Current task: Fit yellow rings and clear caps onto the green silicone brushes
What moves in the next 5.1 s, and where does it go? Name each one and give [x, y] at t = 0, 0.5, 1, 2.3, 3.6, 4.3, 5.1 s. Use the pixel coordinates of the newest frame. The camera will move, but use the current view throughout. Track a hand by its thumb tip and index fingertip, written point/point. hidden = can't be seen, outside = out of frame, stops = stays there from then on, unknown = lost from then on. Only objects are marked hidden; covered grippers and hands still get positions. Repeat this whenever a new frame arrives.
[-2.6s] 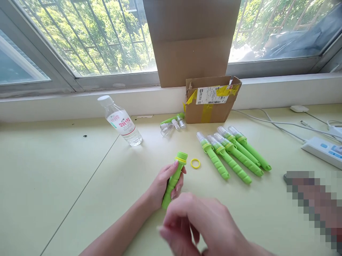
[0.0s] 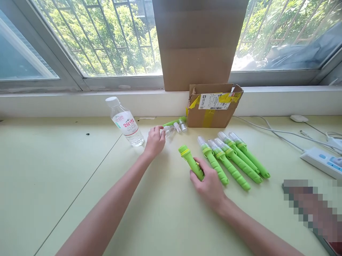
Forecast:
green ribbed brush handle: [193, 164] [192, 163] [192, 164] [186, 170] [197, 167] [195, 167] [197, 171]
small clear insert with white base: [167, 130] [166, 133] [161, 149] [163, 151] [188, 145] [182, 143] hidden
clear ribbed cap: [170, 134] [170, 134] [170, 134] [170, 134] [166, 136] [178, 135] [180, 147]
left hand: [163, 131]/[163, 129] [163, 137]/[169, 129] [164, 147]/[162, 148] [167, 149]/[165, 147] [167, 135]/[164, 132] [181, 129]/[176, 126] [188, 139]/[178, 146]
right hand: [193, 173]/[190, 160] [193, 173]/[190, 162] [192, 173]/[190, 162] [191, 180]/[184, 165] [191, 172]/[201, 179] [190, 173]/[196, 177] [192, 175]/[197, 171]

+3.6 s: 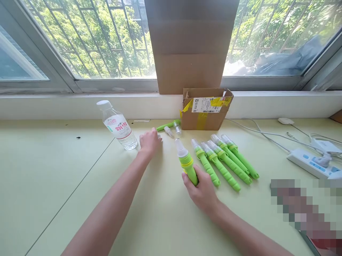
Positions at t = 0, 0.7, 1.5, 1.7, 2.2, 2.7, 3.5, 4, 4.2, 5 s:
clear ribbed cap: [160, 139] [171, 139] [172, 150] [172, 149] [171, 147] [172, 147] [182, 143] [180, 148] [182, 142] [182, 142]
left hand: [162, 138]/[158, 135] [173, 133]/[169, 130] [180, 142]/[171, 149] [181, 143]/[173, 148] [179, 145]/[174, 146] [179, 147]/[177, 144] [195, 131]/[187, 136] [193, 130]/[189, 139] [197, 131]/[191, 143] [198, 134]/[189, 148]
right hand: [184, 175]/[193, 182] [183, 176]/[189, 180] [185, 178]/[190, 174] [186, 176]/[188, 173] [186, 177]/[189, 174] [186, 177]/[188, 173] [188, 172]/[191, 170] [183, 177]/[195, 185] [186, 174]/[192, 182] [185, 177]/[194, 186]

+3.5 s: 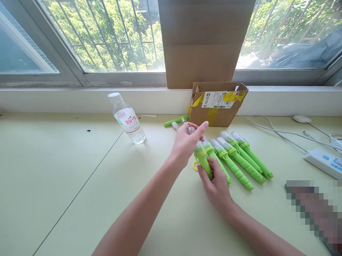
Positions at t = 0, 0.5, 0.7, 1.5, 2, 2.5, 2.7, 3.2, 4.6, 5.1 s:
green ribbed brush handle: [205, 164] [202, 169] [205, 168] [205, 171] [201, 170] [201, 173] [200, 168] [201, 170] [206, 169] [203, 175]
clear ribbed cap: [194, 138] [193, 143] [195, 136] [195, 137] [196, 143] [193, 145] [192, 140] [191, 144] [193, 139] [197, 146]
left hand: [208, 126]/[199, 131] [208, 124]/[202, 134] [212, 125]/[204, 138] [213, 128]/[202, 143] [210, 130]/[201, 142] [212, 133]/[195, 144] [206, 127]/[197, 141] [206, 130]/[194, 142] [207, 131]/[200, 145] [215, 139]/[199, 147]
right hand: [198, 168]/[201, 166] [193, 172]/[205, 181] [196, 170]/[202, 177] [195, 173]/[204, 181] [191, 174]/[201, 183] [189, 182]/[202, 186] [190, 177]/[201, 182] [190, 182]/[202, 184] [197, 173]/[210, 180] [191, 186]/[203, 189]

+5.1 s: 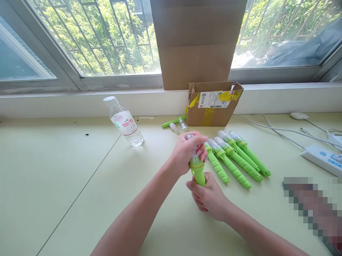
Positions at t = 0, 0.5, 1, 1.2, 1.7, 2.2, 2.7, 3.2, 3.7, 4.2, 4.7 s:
green ribbed brush handle: [199, 176] [197, 181] [200, 174] [200, 175] [203, 163] [205, 160] [199, 160] [201, 157] stops
green ribbed brush handle: [174, 122] [174, 122] [174, 122] [174, 122] [174, 122] [174, 122] [174, 122] [174, 122] [174, 122] [176, 120] [161, 129]
yellow ring: hidden hidden hidden hidden [194, 167] [192, 170] [179, 160] [186, 171] [190, 175] [192, 171] [190, 177]
clear ribbed cap: [193, 147] [189, 151] [194, 147] [195, 148] [193, 136] [197, 135] [190, 145] [193, 145] stops
left hand: [210, 139]/[195, 148] [206, 146]/[188, 152] [204, 130]/[200, 149] [207, 128]/[204, 145] [183, 124]/[185, 134] [189, 169]/[188, 168] [176, 161]/[175, 159] [183, 168]/[181, 168] [172, 134]/[170, 134] [166, 129]/[168, 122] [162, 137]/[160, 135]
right hand: [189, 187]/[201, 189] [186, 194]/[198, 194] [186, 181]/[199, 195] [186, 179]/[198, 192] [198, 170]/[202, 154] [203, 167]/[206, 151] [208, 177]/[194, 158] [198, 175]/[189, 165] [190, 177]/[191, 183] [192, 178]/[192, 181] [191, 176]/[193, 181]

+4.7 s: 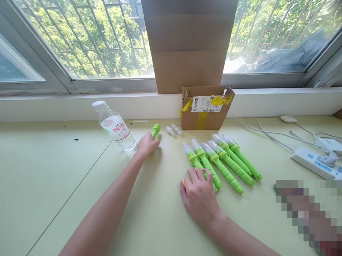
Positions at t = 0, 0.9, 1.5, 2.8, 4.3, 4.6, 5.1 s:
green ribbed brush handle: [153, 134] [171, 173] [171, 175] [173, 177] stops
yellow ring: [183, 183] [188, 169] [188, 172] stops
left hand: [157, 141]/[154, 139] [172, 175]/[160, 179] [170, 177]/[161, 179] [174, 179]/[164, 179] [173, 181]/[166, 185] [177, 182]/[165, 189] [179, 182]/[163, 191]
right hand: [185, 182]/[187, 187] [191, 178]/[185, 166] [189, 179]/[189, 166] [188, 180]/[192, 174] [186, 177]/[193, 179] stops

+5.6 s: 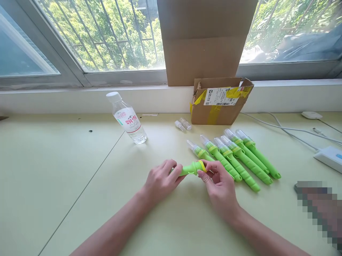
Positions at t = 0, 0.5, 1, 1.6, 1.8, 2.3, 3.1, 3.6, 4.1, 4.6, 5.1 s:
left hand: [183, 171]/[180, 171] [185, 173]/[179, 177] [188, 175]/[182, 180] [190, 177]/[184, 182] [192, 177]/[179, 184] [195, 175]/[187, 183] [189, 172]/[186, 171] [189, 169]/[186, 179] [191, 176]/[188, 174] [191, 175]/[188, 177] [190, 174]/[188, 181]
right hand: [201, 172]/[205, 174] [201, 173]/[206, 176] [201, 170]/[206, 171] [201, 171]/[206, 172] [202, 170]/[206, 172] [202, 170]/[205, 169] [200, 172]/[203, 165] [199, 172]/[204, 169] stops

